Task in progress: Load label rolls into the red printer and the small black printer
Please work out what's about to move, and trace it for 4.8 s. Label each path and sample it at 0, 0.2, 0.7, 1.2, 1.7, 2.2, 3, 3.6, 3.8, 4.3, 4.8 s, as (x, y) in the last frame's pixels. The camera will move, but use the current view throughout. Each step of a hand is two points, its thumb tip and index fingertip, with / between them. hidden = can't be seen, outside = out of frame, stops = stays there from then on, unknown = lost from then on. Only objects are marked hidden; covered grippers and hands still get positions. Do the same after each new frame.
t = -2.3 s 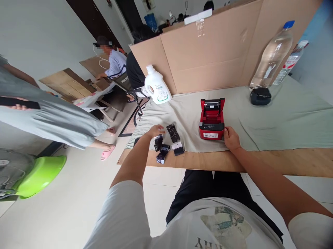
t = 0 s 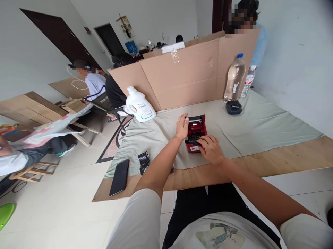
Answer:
red printer with black lid: (196, 135) (196, 137) (196, 136) (198, 137) (172, 122) (162, 122) (148, 122) stops
small black printer: (234, 107) (234, 107) (234, 107) (234, 107) (234, 107) (234, 107) (234, 107) (220, 111) (199, 127) (194, 140) (196, 138)
left hand: (188, 117)/(189, 114) (186, 125)/(190, 124) (187, 135)/(190, 132) (192, 139)/(189, 133) (161, 121)/(164, 120) unknown
right hand: (200, 145)/(196, 141) (197, 145)/(198, 132) (196, 148)/(197, 133) (211, 133)/(205, 130) (202, 140)/(200, 134) (201, 140)/(198, 139) (214, 118)/(216, 115) (219, 116)/(225, 108) (200, 136)/(202, 122) (194, 138)/(198, 128) (196, 139)/(201, 126)

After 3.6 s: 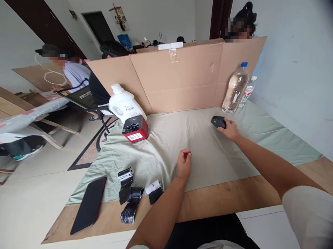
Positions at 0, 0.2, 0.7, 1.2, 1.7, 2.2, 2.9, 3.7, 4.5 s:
small black printer: (219, 122) (197, 142) (191, 156) (193, 154) (194, 155) (200, 159) (195, 161) stops
black label roll: hidden hidden hidden hidden hidden (200, 162) (196, 163) (197, 165) (110, 212)
left hand: (191, 152)/(189, 152) (183, 148)/(185, 143) (179, 147)/(181, 142) (185, 149)/(189, 146) (184, 149)/(188, 148) (193, 152)/(193, 150) (191, 155)/(192, 152) (196, 161)/(196, 156) (113, 206)/(120, 193)
right hand: (218, 128)/(224, 119) (197, 152)/(200, 135) (191, 155)/(195, 141) (193, 156)/(199, 139) (197, 153)/(198, 140) (209, 142)/(205, 148) (199, 147)/(200, 152) stops

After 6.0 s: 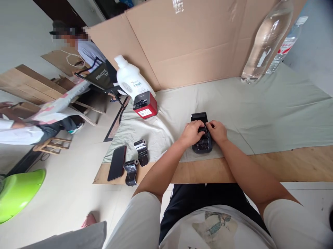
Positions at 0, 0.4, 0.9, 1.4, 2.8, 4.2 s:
small black printer: (201, 136) (202, 136) (201, 138) (200, 136) (252, 91) (254, 93)
left hand: (203, 133)/(204, 128) (203, 132)/(204, 133) (181, 127)/(188, 126) (195, 129)/(192, 121) (199, 135)/(199, 137) (155, 103)/(135, 99)
right hand: (207, 123)/(207, 127) (207, 122)/(206, 125) (213, 116)/(204, 123) (199, 131)/(203, 123) (258, 87)/(257, 87) (207, 134)/(206, 128)

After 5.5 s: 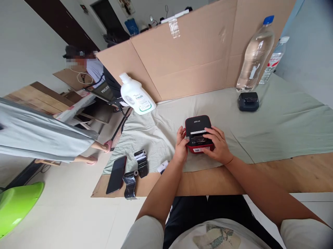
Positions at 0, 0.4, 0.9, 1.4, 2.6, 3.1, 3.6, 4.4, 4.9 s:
black label roll: (141, 163) (141, 163) (141, 163) (141, 163) (141, 163) (142, 162) (191, 159) (199, 134) (199, 134)
black label roll: hidden (198, 137) (200, 135) (200, 134) (154, 154) stops
left hand: (188, 139)/(183, 126) (188, 140)/(179, 126) (194, 128)/(199, 126) (199, 134)/(203, 128) (146, 151)/(142, 152) (141, 158)/(144, 150) (191, 153)/(194, 144) (201, 129)/(204, 126) (194, 121)/(195, 113)
right hand: (202, 148)/(202, 136) (201, 146)/(204, 140) (217, 133)/(213, 129) stops

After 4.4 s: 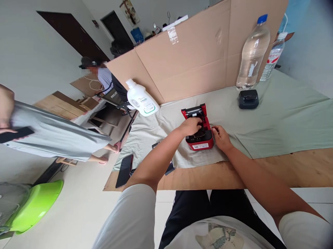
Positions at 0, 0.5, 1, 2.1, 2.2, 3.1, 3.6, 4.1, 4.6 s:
red printer with black lid: (199, 132) (200, 133) (199, 132) (199, 130) (196, 130) (165, 120) (152, 116) stops
small black printer: (248, 99) (248, 99) (248, 99) (248, 99) (248, 99) (248, 99) (248, 99) (248, 99) (235, 102)
left hand: (200, 127)/(203, 124) (192, 118)/(193, 112) (192, 137)/(195, 128) (190, 135)/(187, 128) (185, 132)/(184, 126) unknown
right hand: (213, 128)/(211, 128) (214, 128)/(211, 128) (208, 138)/(208, 125) (211, 133)/(206, 130) (208, 135)/(204, 131) (204, 140)/(201, 140) (214, 130)/(212, 131) (221, 115)/(223, 112) (229, 107)/(241, 96)

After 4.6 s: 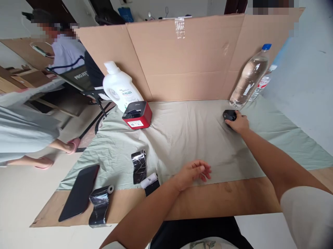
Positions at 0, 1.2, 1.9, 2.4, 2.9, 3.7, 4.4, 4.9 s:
small black printer: (230, 117) (191, 149) (192, 149) (196, 152) (198, 155) (195, 157) stops
black label roll: hidden hidden hidden (195, 162) (195, 162) (197, 164) (151, 184) (138, 190)
left hand: (205, 167)/(208, 168) (179, 143)/(188, 143) (179, 144)/(187, 145) (184, 145)/(190, 147) (192, 150)/(189, 146) (196, 156)/(196, 157) (154, 174)/(149, 166) (149, 178)/(150, 174)
right hand: (225, 121)/(235, 112) (191, 154)/(197, 134) (194, 153)/(198, 134) (204, 142)/(202, 139) (207, 138)/(201, 145) (200, 140)/(202, 148) stops

